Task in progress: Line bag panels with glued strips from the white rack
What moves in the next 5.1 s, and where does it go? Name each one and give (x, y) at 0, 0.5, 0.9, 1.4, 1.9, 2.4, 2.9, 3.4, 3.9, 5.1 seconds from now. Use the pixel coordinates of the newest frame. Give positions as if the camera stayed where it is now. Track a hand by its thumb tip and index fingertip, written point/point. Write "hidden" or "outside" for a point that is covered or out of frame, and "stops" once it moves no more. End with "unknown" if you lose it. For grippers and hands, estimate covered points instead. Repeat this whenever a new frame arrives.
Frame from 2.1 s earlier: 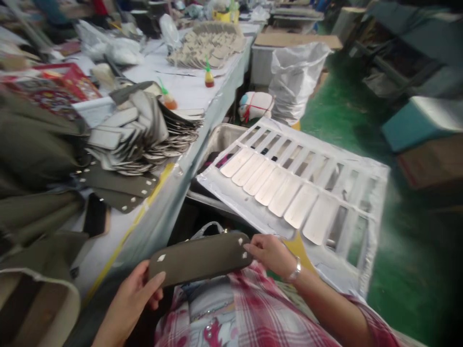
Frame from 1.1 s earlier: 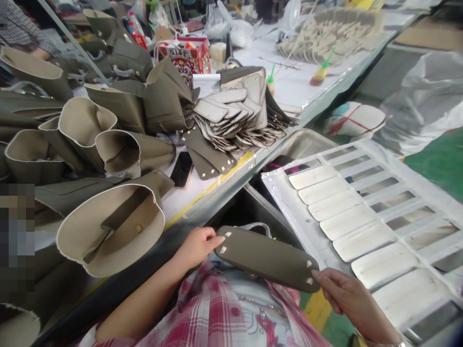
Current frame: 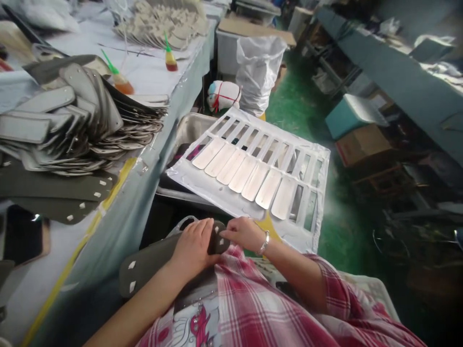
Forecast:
olive studded bag base panel: (174, 258) (179, 254) (169, 257) (165, 256) (163, 258) (159, 256) (157, 259) (164, 255) (165, 258) (179, 257)
left hand: (225, 255)/(217, 220) (227, 247)/(218, 222) (135, 271)/(125, 266) (111, 274)/(108, 289) (111, 279)/(110, 268) (118, 270)/(123, 252) (114, 275)/(123, 254) (125, 284)/(122, 248) (147, 287)/(148, 250) (201, 277)/(190, 230)
right hand: (222, 233)/(230, 239) (222, 231)/(234, 234) (193, 249)/(193, 219) (131, 290)/(121, 254) (125, 296)/(119, 255) (119, 298)/(117, 255) (163, 279)/(151, 235) (145, 288)/(142, 244) (184, 268)/(174, 236) (191, 231)/(194, 228)

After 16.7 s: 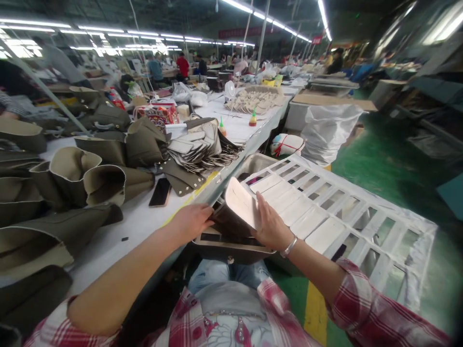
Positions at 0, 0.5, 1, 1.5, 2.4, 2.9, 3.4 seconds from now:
white glued lining strip: (244, 205) (231, 222) (217, 239) (219, 236) (237, 239) stops
olive bag body with handles: (226, 227) (227, 236) (227, 244) (225, 253) (233, 258) (225, 258) (227, 265)
left hand: (212, 220)/(209, 219) (192, 236)/(197, 226) (202, 237)/(200, 219) (197, 240)/(202, 224) (225, 238)/(227, 234) (232, 247)/(251, 246) (229, 262)/(250, 245)

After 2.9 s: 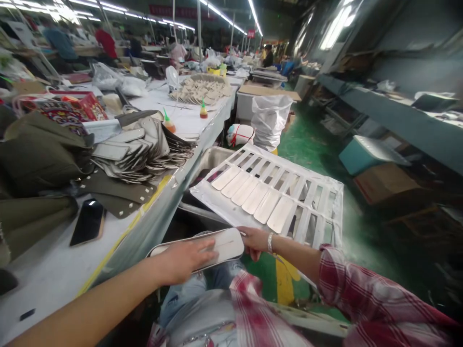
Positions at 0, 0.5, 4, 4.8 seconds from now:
white glued lining strip: (203, 251) (202, 249) (192, 253) (199, 251)
left hand: (196, 266)/(217, 256) (195, 285)/(217, 255) (148, 264)/(141, 280) (150, 259)/(145, 278)

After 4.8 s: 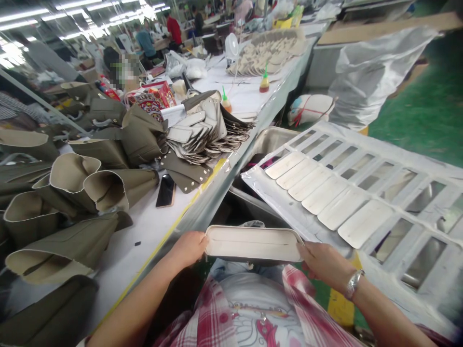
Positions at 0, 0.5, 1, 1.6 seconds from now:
right hand: (307, 259)/(303, 257) (310, 256)/(302, 256) (302, 249)/(305, 259) (298, 243)/(302, 257)

